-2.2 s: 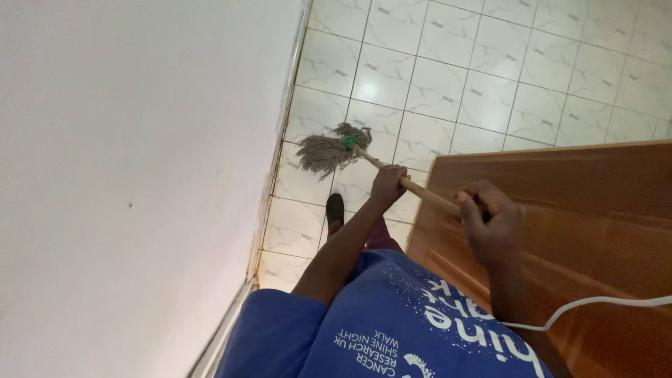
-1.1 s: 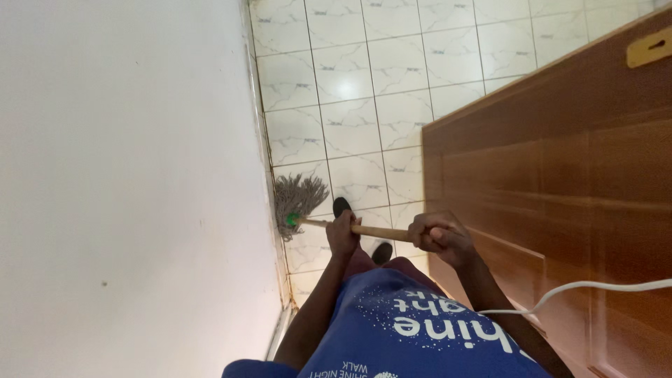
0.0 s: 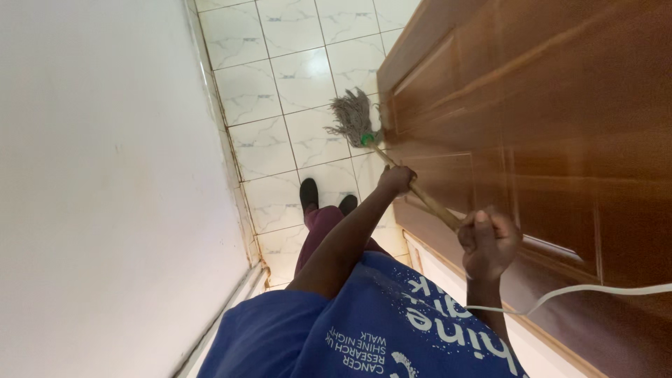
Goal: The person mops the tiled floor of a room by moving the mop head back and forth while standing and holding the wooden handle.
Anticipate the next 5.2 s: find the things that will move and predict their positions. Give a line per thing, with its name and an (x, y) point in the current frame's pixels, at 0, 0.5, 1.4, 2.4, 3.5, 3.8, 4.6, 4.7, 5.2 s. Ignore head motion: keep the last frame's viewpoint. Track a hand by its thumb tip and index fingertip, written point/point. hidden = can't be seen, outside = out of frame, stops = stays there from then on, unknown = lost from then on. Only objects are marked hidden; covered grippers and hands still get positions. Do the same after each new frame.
string mop with wooden handle: (390, 162) (359, 177) (276, 229) (322, 199) (336, 160) (376, 136) (349, 191) (337, 192) (291, 187)
left hand: (407, 187)/(414, 181) (389, 191)/(396, 185) (326, 227)/(323, 228) (362, 210)/(365, 204) (360, 177)/(360, 175) (393, 162)/(394, 162) (391, 208)/(394, 202) (379, 210)/(379, 205) (332, 201)/(331, 198)
right hand: (481, 214)/(470, 230) (489, 206)/(475, 218) (385, 233)/(380, 249) (388, 252)/(384, 274) (430, 221)/(430, 233) (444, 216)/(442, 239) (479, 224)/(471, 248) (470, 232)/(460, 257) (384, 241)/(384, 256)

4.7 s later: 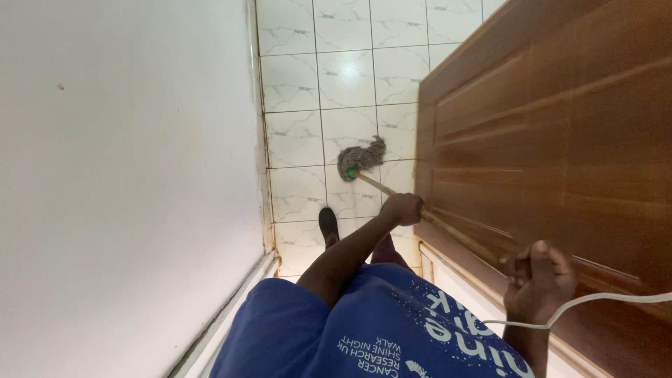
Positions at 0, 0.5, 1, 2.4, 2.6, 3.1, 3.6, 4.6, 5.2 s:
string mop with wooden handle: (384, 189) (339, 177) (295, 179) (312, 215) (335, 199) (344, 223) (324, 226) (450, 245) (426, 288)
left hand: (416, 216)/(416, 211) (369, 199)/(369, 196) (330, 190)/(329, 188) (364, 216)/(361, 209) (379, 205)/(380, 202) (387, 234)/(392, 230) (362, 232)/(362, 231) (450, 264)/(452, 264) (450, 299)/(453, 295)
right hand: (537, 245)/(523, 268) (439, 242)/(435, 257) (364, 229)/(368, 245) (395, 235)/(401, 258) (397, 245)/(400, 269) (480, 251)/(469, 273) (461, 259)/(458, 275) outside outside

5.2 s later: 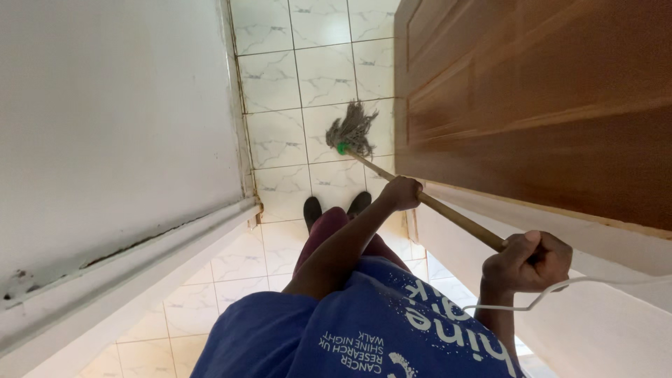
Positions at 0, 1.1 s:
string mop with wooden handle: (380, 171) (356, 190)
left hand: (414, 198)/(418, 195) (389, 221)/(392, 219)
right hand: (536, 230)/(531, 237) (415, 305)/(417, 309)

